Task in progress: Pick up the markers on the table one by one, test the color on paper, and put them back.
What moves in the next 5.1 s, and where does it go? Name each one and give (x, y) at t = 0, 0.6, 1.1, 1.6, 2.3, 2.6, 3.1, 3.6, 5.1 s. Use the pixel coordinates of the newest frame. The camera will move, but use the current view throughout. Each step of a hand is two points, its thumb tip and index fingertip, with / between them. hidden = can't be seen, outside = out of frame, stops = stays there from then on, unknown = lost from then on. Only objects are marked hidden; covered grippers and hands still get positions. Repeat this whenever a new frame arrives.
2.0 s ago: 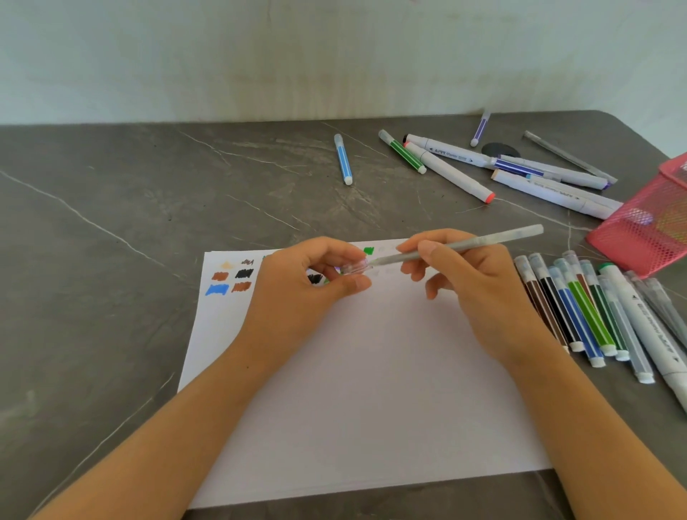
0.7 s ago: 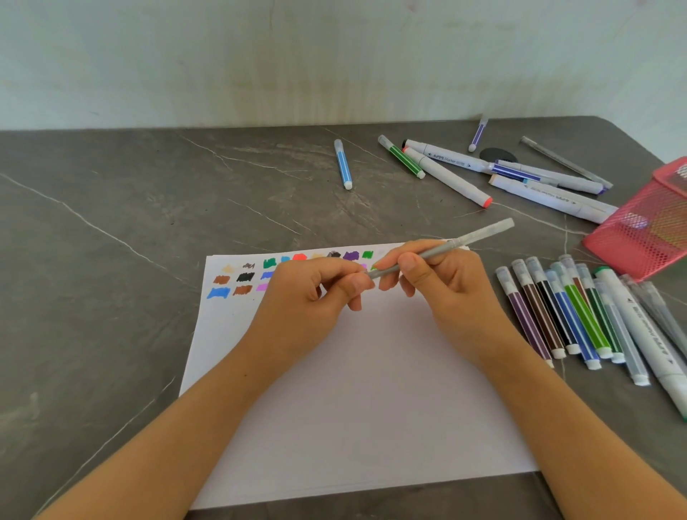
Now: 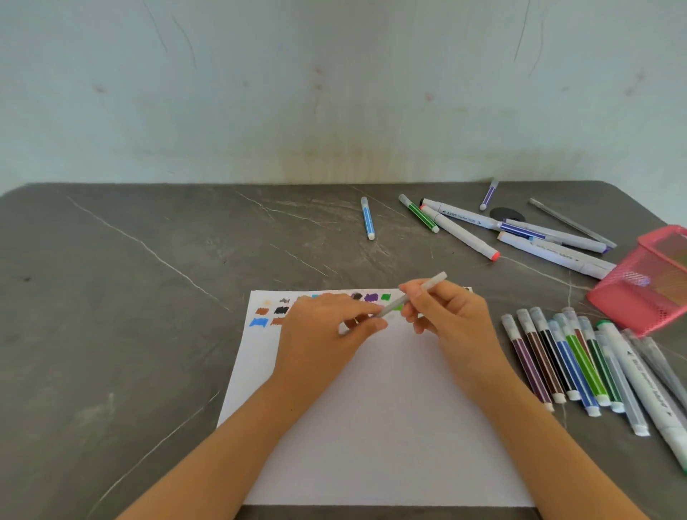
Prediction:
slim gray gel pen: (393, 305) (185, 302) (176, 310) (172, 315) stops
slim gray gel pen: (572, 223) (572, 223) (572, 223) (572, 223) (572, 223) (572, 223) (572, 223) (553, 219) (406, 290)
left hand: (385, 316)/(379, 305) (182, 306)/(179, 296) (191, 310)/(184, 294) (329, 299)/(321, 278) (463, 251)/(454, 219) (478, 236)/(469, 211) (463, 230)/(454, 205) (464, 228)/(453, 202) (369, 293)/(371, 300)
right hand: (411, 288)/(399, 286) (367, 328)/(368, 286) (370, 338)/(359, 287) (389, 320)/(388, 295) (496, 270)/(501, 243) (512, 244)/(515, 223) (532, 207)/(536, 201) (546, 213)/(530, 197) (426, 293)/(424, 291)

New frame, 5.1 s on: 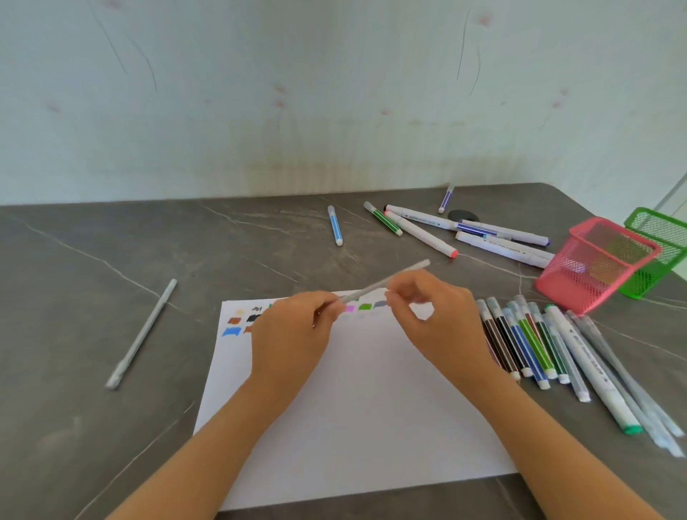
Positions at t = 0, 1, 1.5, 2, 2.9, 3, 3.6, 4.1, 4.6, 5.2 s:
slim gray gel pen: (370, 288) (401, 288) (400, 289) (400, 290) (435, 277) (433, 280) stops
left hand: (339, 296)/(341, 303) (370, 307)/(368, 317) (370, 310)/(377, 327) (368, 311)/(375, 328) (357, 314)/(359, 302) (357, 312)/(358, 302) (357, 319)/(358, 302) stops
right hand: (391, 292)/(389, 290) (393, 287)/(381, 298) (394, 287)/(384, 300) (393, 287)/(383, 300) (409, 286)/(402, 289) (402, 293)/(398, 295) (399, 294)/(398, 298) (400, 295)/(399, 299) stops

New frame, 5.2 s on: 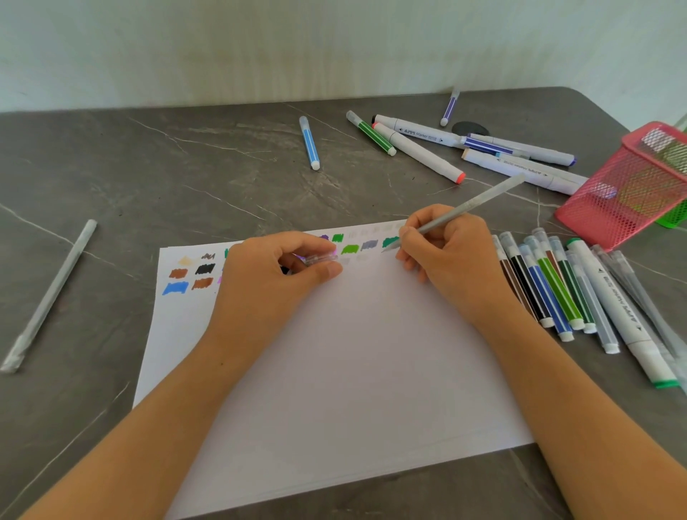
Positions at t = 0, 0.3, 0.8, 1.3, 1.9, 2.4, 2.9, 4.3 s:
slim gray gel pen: (453, 214) (452, 216) (457, 213) (457, 214) (452, 214) (428, 220) (425, 220) (407, 244)
left hand: (338, 263)/(337, 244) (339, 261)/(337, 242) (339, 260)/(337, 241) (337, 262)/(335, 241) (341, 262)/(335, 245) (344, 261)/(337, 240) (345, 260)/(340, 237) (338, 270)/(352, 284)
right hand: (401, 227)/(399, 236) (400, 230)/(399, 238) (405, 228)/(401, 235) (404, 229)/(403, 237) (397, 226)/(394, 231) (387, 222)/(393, 219) (389, 223)/(392, 216) (370, 256)/(362, 257)

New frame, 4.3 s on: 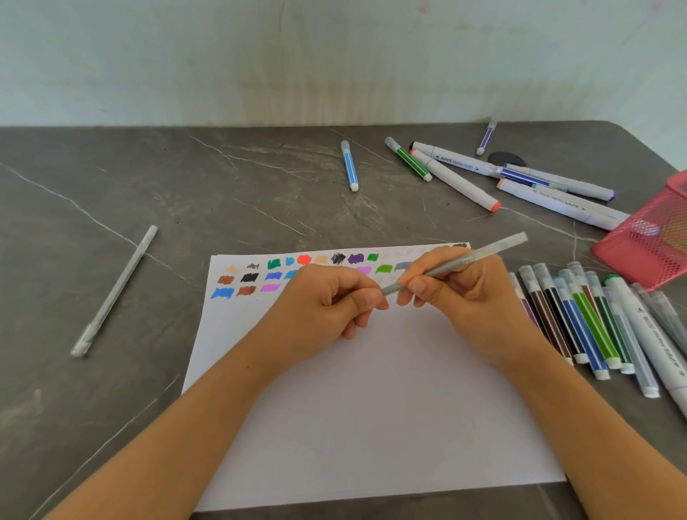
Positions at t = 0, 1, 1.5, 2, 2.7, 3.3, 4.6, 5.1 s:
slim gray gel pen: (442, 269) (337, 253) (76, 285) (97, 285) (105, 285) stops
light blue marker: (350, 166) (350, 166) (350, 166) (350, 166) (350, 166) (351, 163) (416, 274) (433, 254)
left hand: (374, 289)/(387, 303) (305, 271)/(306, 265) (41, 298)/(54, 295) (77, 286)/(84, 286) (319, 244)/(314, 224) (374, 178)/(362, 158) (374, 253)/(372, 222) (381, 272)/(376, 256)
right hand: (406, 278)/(398, 278) (409, 259)/(406, 229) (306, 355)/(299, 322) (307, 381)/(276, 315) (403, 280)/(398, 249) (430, 262)/(420, 227) (407, 271)/(401, 253) (420, 251)/(397, 253)

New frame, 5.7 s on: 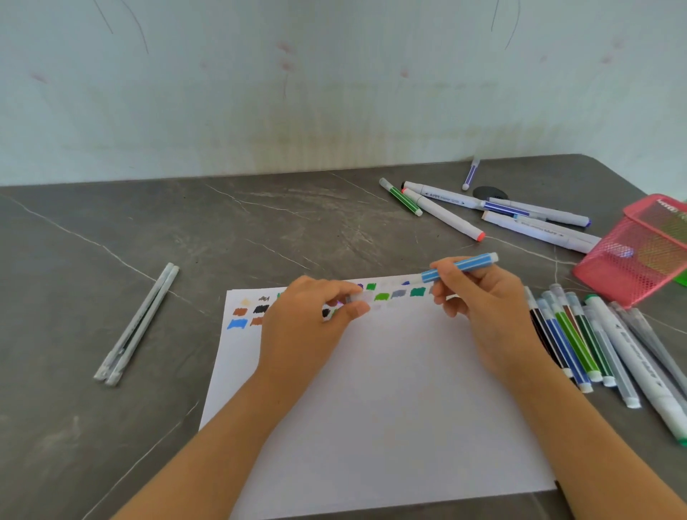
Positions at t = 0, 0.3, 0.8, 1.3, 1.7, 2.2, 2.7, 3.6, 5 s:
light blue marker: (453, 269) (449, 276) (448, 283) (447, 285) (451, 284) (458, 282) (459, 284) (434, 287) (409, 313)
left hand: (364, 298)/(360, 288) (361, 301)/(361, 286) (362, 303)/(362, 290) (363, 302)/(365, 291) (364, 302)/(366, 290) (364, 301)/(364, 289) (364, 302)/(366, 289) (366, 303)/(366, 284) (368, 306)/(373, 299)
right hand: (440, 264)/(429, 269) (436, 273)/(422, 278) (423, 285)/(423, 290) (423, 285)/(423, 291) (426, 284)/(425, 289) (432, 283)/(431, 287) (433, 287)/(432, 291) (420, 275)/(407, 284) (391, 320)/(389, 302)

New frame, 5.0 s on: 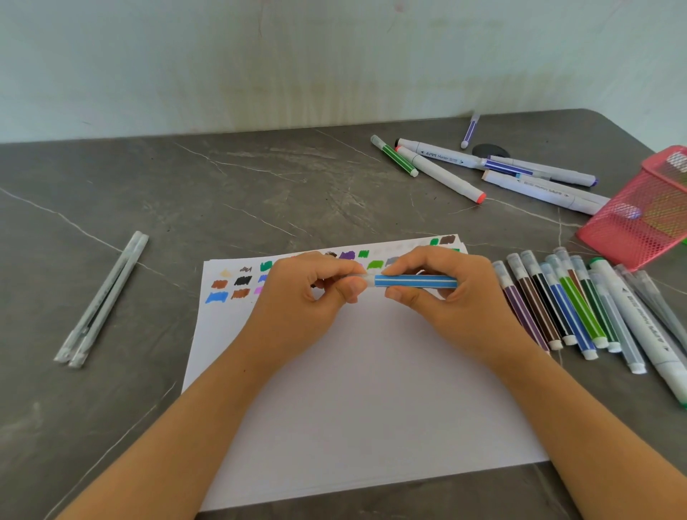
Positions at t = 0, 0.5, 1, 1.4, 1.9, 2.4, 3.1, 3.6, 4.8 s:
light blue marker: (406, 281) (403, 277) (422, 274) (585, 276) (575, 292) (550, 298) (550, 303) stops
white marker with coral-red ends: (440, 175) (440, 175) (440, 175) (440, 175) (440, 175) (440, 175) (442, 173) (463, 194) (448, 227)
left hand: (360, 273)/(366, 266) (362, 269)/(371, 266) (382, 271)/(373, 221) (474, 273)/(470, 229) (483, 280)/(476, 234) (476, 257)/(465, 215) (429, 205)/(418, 164) (415, 199)/(396, 131) (409, 258)/(400, 287)
right hand: (386, 289)/(384, 269) (383, 284)/(381, 266) (411, 275)/(405, 254) (578, 283)/(558, 260) (518, 309)/(528, 286) (511, 265)/(518, 248) (453, 183)/(450, 161) (481, 210)/(482, 187) (425, 219)/(415, 242)

